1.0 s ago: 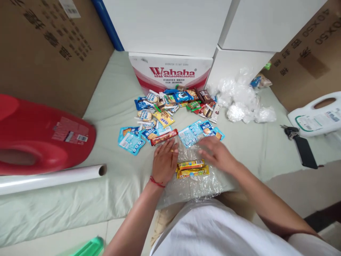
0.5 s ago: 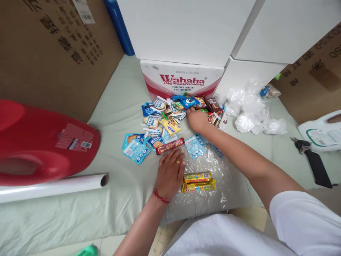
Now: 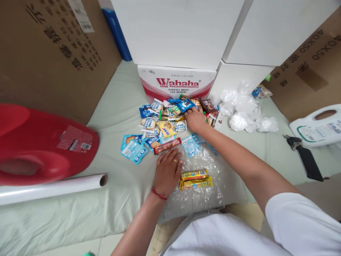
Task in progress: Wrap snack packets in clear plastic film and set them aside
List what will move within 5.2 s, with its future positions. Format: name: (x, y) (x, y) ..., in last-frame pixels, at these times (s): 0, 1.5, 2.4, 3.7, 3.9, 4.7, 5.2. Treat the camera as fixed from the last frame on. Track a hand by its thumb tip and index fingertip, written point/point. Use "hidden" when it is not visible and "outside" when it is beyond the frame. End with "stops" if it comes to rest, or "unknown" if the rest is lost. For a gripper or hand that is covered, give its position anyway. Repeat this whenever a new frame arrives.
brown snack bar: hidden hidden hidden (226, 120) (219, 146) (188, 171) (197, 167)
clear plastic film sheet: (200, 191) (200, 191) (200, 191) (200, 191) (200, 191) (196, 187) (196, 184)
dark blue cookie packet: (186, 105) (186, 107) (191, 131) stops
left hand: (181, 161)/(183, 154) (181, 161)/(183, 154) (181, 162)/(183, 155) (181, 162)/(184, 157) (182, 162)/(183, 156) (175, 158)/(179, 151) (182, 164)/(183, 159)
right hand: (188, 117)/(186, 118) (194, 112)/(188, 96) (186, 110)/(184, 107) (226, 115)/(225, 116) (219, 144)/(215, 144) (193, 165)/(191, 167) (208, 208)/(207, 172)

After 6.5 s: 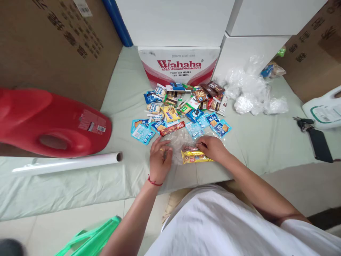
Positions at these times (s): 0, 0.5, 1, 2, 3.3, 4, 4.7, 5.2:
yellow snack bars: (196, 156) (206, 157) (203, 152) (202, 156) (186, 156) (197, 159) (209, 162) (210, 162)
brown snack bar: (192, 149) (198, 147) (206, 145) (202, 147) (183, 149) (196, 150) (210, 152) (211, 152)
clear plastic film sheet: (186, 148) (189, 149) (202, 146) (205, 150) (187, 152) (213, 153) (218, 163) (219, 162)
left hand: (171, 148)/(172, 151) (201, 167)/(208, 158) (194, 152)/(195, 145) (192, 153)/(193, 146) (179, 152)/(176, 150) (192, 158)/(198, 148) (207, 163)/(206, 152) (206, 162)/(207, 154)
right hand: (198, 145)/(197, 147) (197, 146)/(196, 147) (217, 151)/(211, 138) (192, 132)/(192, 134) (197, 163)/(187, 160) (195, 163)/(190, 158) (241, 173)/(239, 169) (235, 161)/(237, 146)

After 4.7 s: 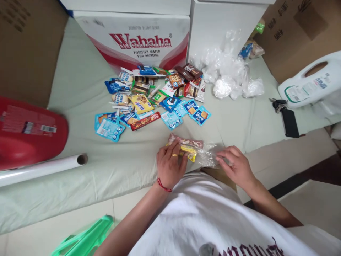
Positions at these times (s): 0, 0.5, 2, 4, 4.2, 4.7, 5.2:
yellow snack bars: (188, 152) (189, 152) (188, 149) (182, 150) (182, 148) (183, 149) (175, 134)
brown snack bar: (188, 142) (189, 142) (189, 139) (179, 140) (179, 137) (188, 148) (180, 126)
clear plastic film sheet: (198, 152) (199, 151) (196, 149) (181, 147) (181, 144) (185, 149) (176, 131)
left hand: (185, 154)/(182, 143) (185, 153)/(184, 144) (194, 151)/(184, 140) unknown
right hand: (218, 159)/(216, 156) (213, 148)/(214, 133) (212, 147)/(206, 144) (183, 148)/(181, 142) (183, 147)/(182, 147) (181, 144)/(184, 140) (201, 127)/(198, 125)

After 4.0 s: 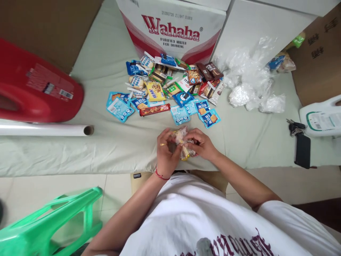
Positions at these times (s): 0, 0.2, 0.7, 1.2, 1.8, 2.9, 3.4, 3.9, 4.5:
yellow snack bars: (183, 147) (184, 145) (184, 147) (181, 129) (214, 152) (283, 67) (288, 65) stops
brown snack bar: (182, 137) (184, 133) (190, 146) (187, 123) (225, 145) hidden hidden hidden hidden
clear plastic film sheet: (183, 144) (184, 141) (186, 146) (182, 127) (215, 153) (281, 67) (288, 65) stops
clear plastic film sheet: hidden hidden hidden hidden hidden hidden (268, 77) (306, 76) (189, 128)
right hand: (185, 145)/(184, 139) (185, 144)/(184, 144) (184, 141)/(188, 137) (208, 129)/(205, 127) (216, 151)/(213, 141) (295, 54)/(292, 56) (273, 75)/(275, 72) (300, 81)/(311, 82) (205, 120)/(209, 119)

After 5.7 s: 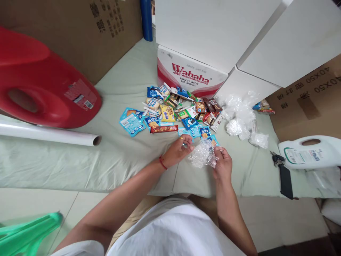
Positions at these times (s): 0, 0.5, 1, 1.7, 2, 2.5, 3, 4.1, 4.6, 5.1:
clear plastic film sheet: (202, 154) (203, 149) (202, 159) (212, 160) (210, 159) (210, 158) (204, 156) (204, 162) (196, 162) (187, 168)
left hand: (196, 148)/(192, 142) (184, 135)/(181, 139) (181, 132)/(177, 137) (220, 172)/(211, 168) (207, 163)/(203, 164) (201, 158)/(198, 164) (200, 167)/(193, 154) (193, 182)/(196, 178) (193, 154)/(189, 161) (166, 148)/(164, 158)
right hand: (216, 147)/(216, 151) (226, 149)/(226, 152) (228, 156)/(225, 160) (225, 161)/(214, 155) (222, 159)/(215, 159) (221, 160)/(220, 162) (218, 163)/(217, 165) (208, 157)/(206, 155) (199, 161)/(197, 162) (211, 163)/(209, 168)

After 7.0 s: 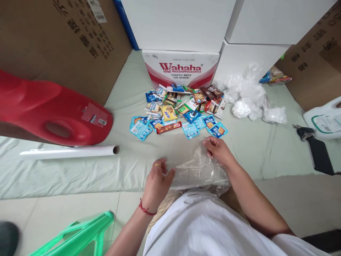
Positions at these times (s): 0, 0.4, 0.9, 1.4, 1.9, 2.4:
clear plastic film sheet: (201, 171) (205, 172) (199, 166) (193, 161) stops
left hand: (174, 167)/(169, 163) (194, 171)/(191, 152) (180, 155)/(183, 157) (168, 146)/(167, 152) (164, 145)/(164, 148) (162, 142)/(161, 147)
right hand: (202, 142)/(205, 145) (201, 142)/(203, 145) (206, 141)/(209, 145) (208, 141)/(210, 144) (213, 136)/(218, 140) (216, 136)/(219, 138)

